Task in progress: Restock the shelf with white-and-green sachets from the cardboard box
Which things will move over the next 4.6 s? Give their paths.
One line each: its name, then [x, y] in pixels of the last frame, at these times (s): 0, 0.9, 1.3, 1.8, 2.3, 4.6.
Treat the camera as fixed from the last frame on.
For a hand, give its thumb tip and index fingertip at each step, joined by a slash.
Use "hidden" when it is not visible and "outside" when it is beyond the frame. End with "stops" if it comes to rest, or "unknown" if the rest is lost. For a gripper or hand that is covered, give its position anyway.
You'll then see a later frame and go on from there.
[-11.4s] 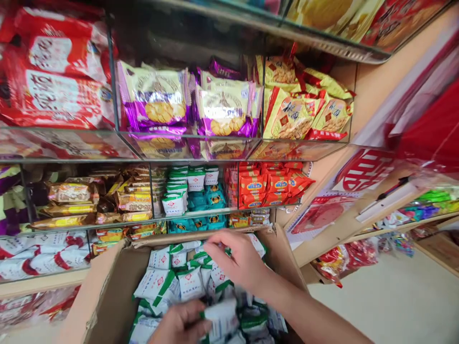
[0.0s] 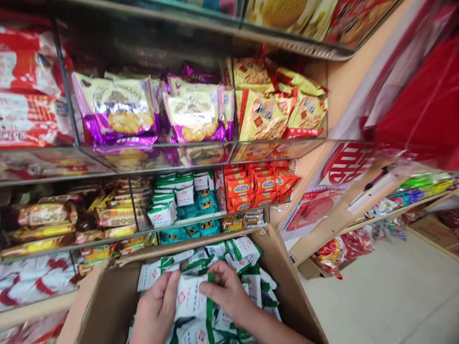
white-and-green sachet: [192, 296] [187, 234] [184, 201] [179, 204] [181, 202] hidden
white-and-green sachet: hidden hidden hidden hidden [200, 316] [183, 208]
left hand: [183, 278]/[180, 293] [160, 280]/[167, 283] unknown
right hand: [200, 288]/[208, 285] [193, 231]/[193, 229] [186, 201]/[188, 200] [186, 201]/[187, 194] outside/[197, 301] [183, 219]/[190, 186]

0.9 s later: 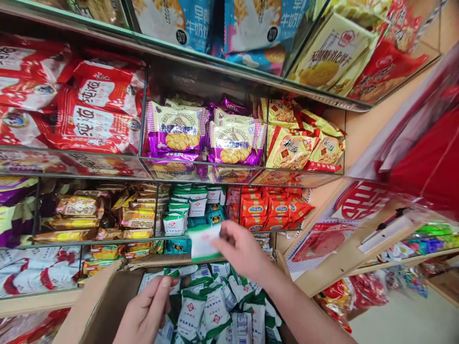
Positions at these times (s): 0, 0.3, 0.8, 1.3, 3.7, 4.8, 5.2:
white-and-green sachet: [205, 243] [199, 210] [195, 212] [198, 211] hidden hidden hidden
white-and-green sachet: hidden hidden hidden [202, 336] [196, 216] [200, 214] [200, 214]
white-and-green sachet: hidden hidden hidden hidden hidden [166, 334] [182, 322]
right hand: [212, 241]/[211, 238] [201, 209]/[203, 209] [203, 210]/[205, 203] outside/[202, 318] [196, 227]/[206, 196] [198, 304]/[194, 301] [208, 339]/[202, 314]

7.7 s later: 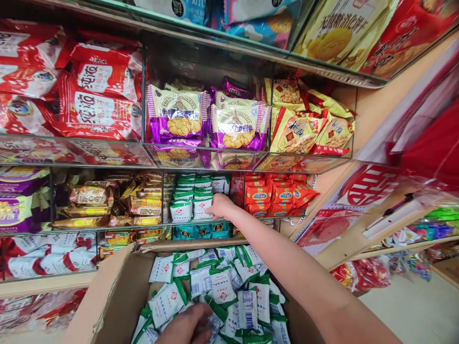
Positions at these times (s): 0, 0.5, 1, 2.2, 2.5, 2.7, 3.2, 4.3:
white-and-green sachet: hidden hidden hidden [206, 285] [211, 283] [205, 279] [212, 287] [200, 211]
right hand: [203, 215]/[206, 209] [202, 214]/[208, 209] [211, 259]/[211, 257] [220, 260]/[221, 278] [214, 277]/[212, 288] [223, 265]/[221, 279] [223, 267]/[222, 275] [203, 212]/[206, 199]

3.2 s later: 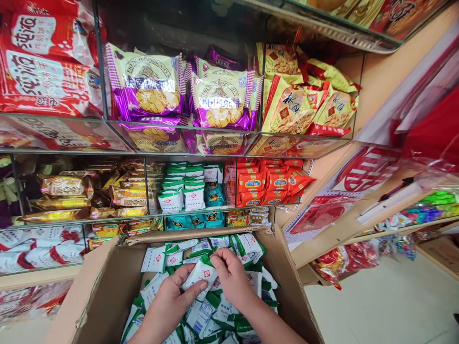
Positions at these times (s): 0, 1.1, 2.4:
white-and-green sachet: [201, 277] [189, 201] [190, 198]
right hand: [213, 257]/[212, 265] [192, 202]/[195, 189] [209, 274]/[209, 267]

